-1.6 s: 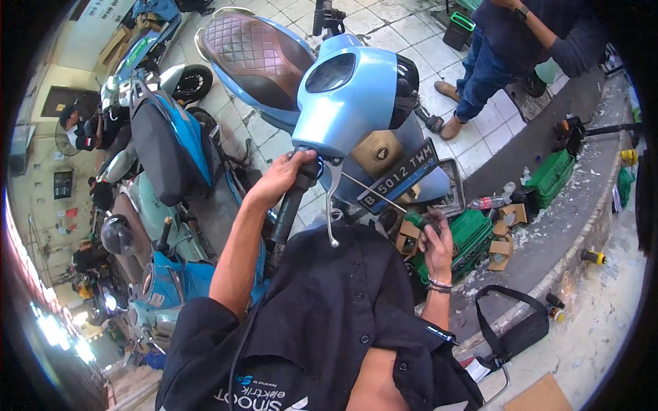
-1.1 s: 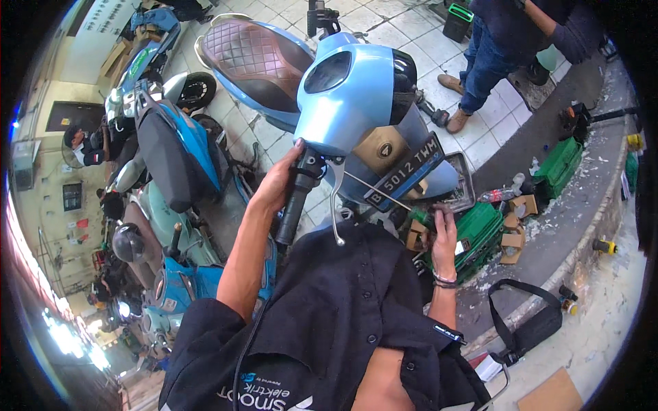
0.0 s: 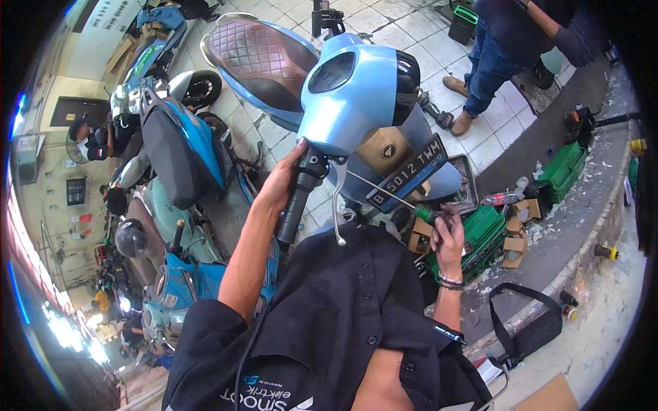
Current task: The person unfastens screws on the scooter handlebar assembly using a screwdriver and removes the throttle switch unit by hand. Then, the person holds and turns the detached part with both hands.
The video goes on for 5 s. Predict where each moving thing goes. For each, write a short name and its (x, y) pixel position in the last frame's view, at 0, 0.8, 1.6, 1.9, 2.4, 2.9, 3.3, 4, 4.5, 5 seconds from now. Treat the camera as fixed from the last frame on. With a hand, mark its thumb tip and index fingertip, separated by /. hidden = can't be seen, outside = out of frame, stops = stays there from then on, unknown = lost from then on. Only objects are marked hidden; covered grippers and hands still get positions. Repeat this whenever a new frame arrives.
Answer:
left hand: (303, 137)/(320, 149) (302, 137)/(319, 151) (299, 134)/(322, 154) (297, 134)/(321, 153) (298, 131)/(322, 151) (299, 134)/(320, 153) (299, 137)/(320, 159) (303, 137)/(313, 163) (307, 135)/(316, 158) (305, 137)/(312, 155)
right hand: (445, 212)/(441, 205) (434, 216)/(433, 215) (441, 214)/(439, 210) (438, 215)/(434, 215) (438, 215)/(435, 214) (435, 210)/(437, 204) (426, 218)/(431, 214) (415, 221)/(414, 199) (417, 221)/(421, 204) (419, 220)/(417, 213)

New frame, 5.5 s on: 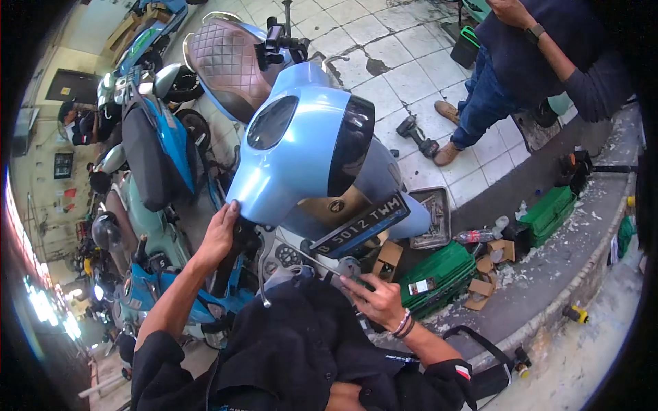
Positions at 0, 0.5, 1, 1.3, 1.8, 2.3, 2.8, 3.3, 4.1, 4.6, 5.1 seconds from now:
green-handled screwdriver: (340, 275) (350, 273) (338, 276) (344, 280) (346, 265) (384, 302) (427, 269) hidden hidden hidden hidden
light blue scooter handlebar assembly: (298, 142) (299, 144) (293, 143) (294, 143) (290, 145) (280, 147) (293, 149) (293, 149) (293, 149) (283, 146) (289, 145)
left hand: (233, 200)/(245, 205) (234, 195)/(248, 199) (231, 200)/(244, 200) (232, 201)/(245, 201) (230, 187)/(252, 203) (240, 215)/(229, 201) (212, 201)/(225, 201) (248, 255)/(247, 259) (241, 236)/(273, 246) (257, 253)/(273, 247) (262, 231)/(270, 237)
right hand: (348, 290)/(345, 274) (358, 286)/(352, 265) (350, 288)/(342, 271) (352, 284)/(344, 283) (353, 270)/(349, 263) (384, 305)/(389, 306) (422, 273)/(438, 273) outside (331, 328)/(326, 316) (244, 286)/(263, 289) (244, 286)/(249, 277)

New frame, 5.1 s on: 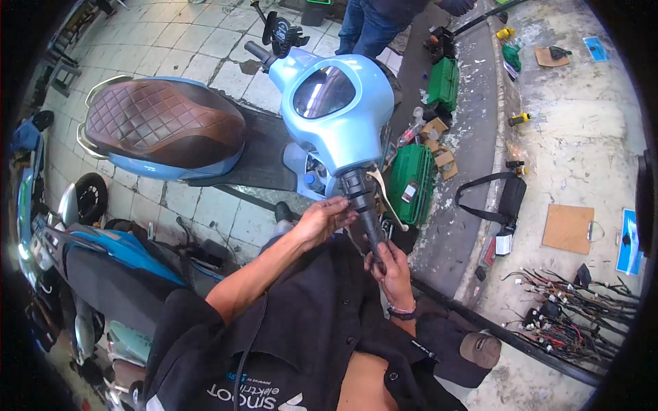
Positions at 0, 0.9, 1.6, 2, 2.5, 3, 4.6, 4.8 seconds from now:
left hand: (344, 198)/(351, 198) (349, 192)/(349, 202) (336, 185)/(337, 197) (333, 209)/(350, 179) unknown
right hand: (381, 241)/(368, 240) (376, 244)/(365, 243) (373, 245)/(361, 242) (348, 216)/(341, 215) (334, 191)/(328, 180) (333, 180)/(339, 174) (330, 199)/(329, 178) (335, 194)/(336, 176)

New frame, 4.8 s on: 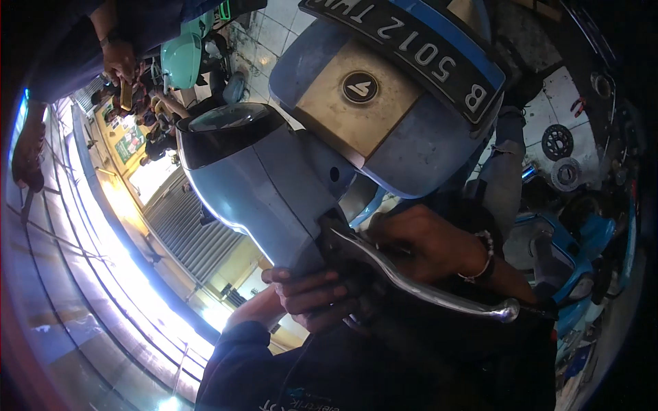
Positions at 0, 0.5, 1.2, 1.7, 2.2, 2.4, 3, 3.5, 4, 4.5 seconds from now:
light blue scooter handlebar assembly: hidden hidden (248, 181) (265, 168) (271, 173) (271, 173) (288, 239) (291, 223) (319, 227) (319, 227)
small black throttle switch unit: hidden hidden hidden hidden (492, 272) (505, 269) (535, 261) (557, 234) (592, 253) (527, 216)
right hand: (381, 257)/(361, 236) (388, 244)/(357, 230) (537, 180)/(542, 165) (614, 147)/(609, 150) unknown

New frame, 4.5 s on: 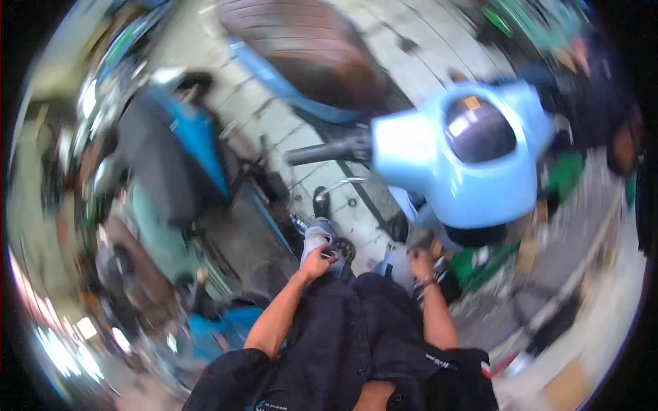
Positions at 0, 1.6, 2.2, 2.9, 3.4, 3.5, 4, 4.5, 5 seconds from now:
clear plastic container: hidden (322, 288) (319, 263) (322, 265) (326, 269) (326, 267) (320, 218) hidden hidden
left hand: (334, 254)/(330, 247) (340, 211)/(336, 212) (358, 241)/(357, 241) (333, 244)/(331, 242) (333, 247)/(331, 244) (334, 242)/(333, 240) (325, 222)/(323, 207) (336, 210)/(334, 205) (336, 208)/(335, 204)
right hand: (410, 248)/(410, 249) (322, 285)/(314, 288) (311, 259)/(314, 262) (317, 253)/(318, 253) (325, 271)/(319, 276) (324, 268)/(320, 270) (318, 256)/(317, 254) (392, 261)/(389, 261) (431, 255)/(432, 256)

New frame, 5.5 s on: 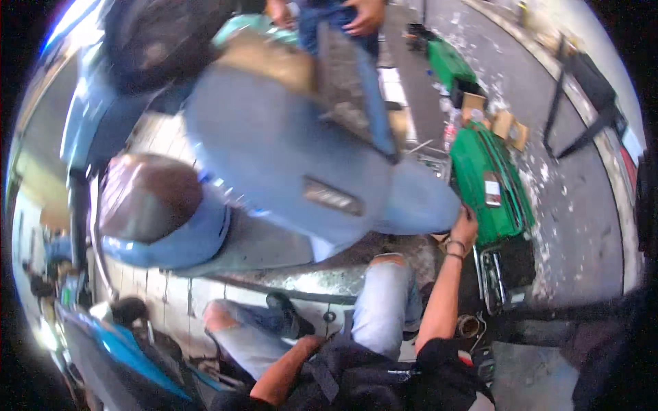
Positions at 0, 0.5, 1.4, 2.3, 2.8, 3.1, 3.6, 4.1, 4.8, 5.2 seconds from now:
light blue scooter handlebar assembly: (118, 87) (118, 87) (118, 87) (118, 87) (118, 87) (105, 82) hidden hidden hidden hidden
small black throttle switch unit: hidden (303, 308) (318, 285) (163, 268) (175, 256) (181, 252) (195, 282) hidden hidden hidden
left hand: (325, 345)/(324, 342) (318, 311)/(311, 306) (337, 299)/(333, 293) (174, 282)/(151, 256) (110, 267)/(94, 247) (77, 269)/(67, 254) (192, 295)/(185, 265) (138, 217)/(130, 206) (180, 182)/(166, 180) (177, 187)/(161, 187)
right hand: (461, 201)/(463, 200) (291, 321)/(298, 316) (305, 290)/(318, 285) (179, 283)/(163, 264) (190, 269)/(178, 253) (192, 266)/(183, 248) (210, 293)/(207, 268) (448, 241)/(433, 254) (422, 176)/(420, 172) (419, 182)/(420, 176)

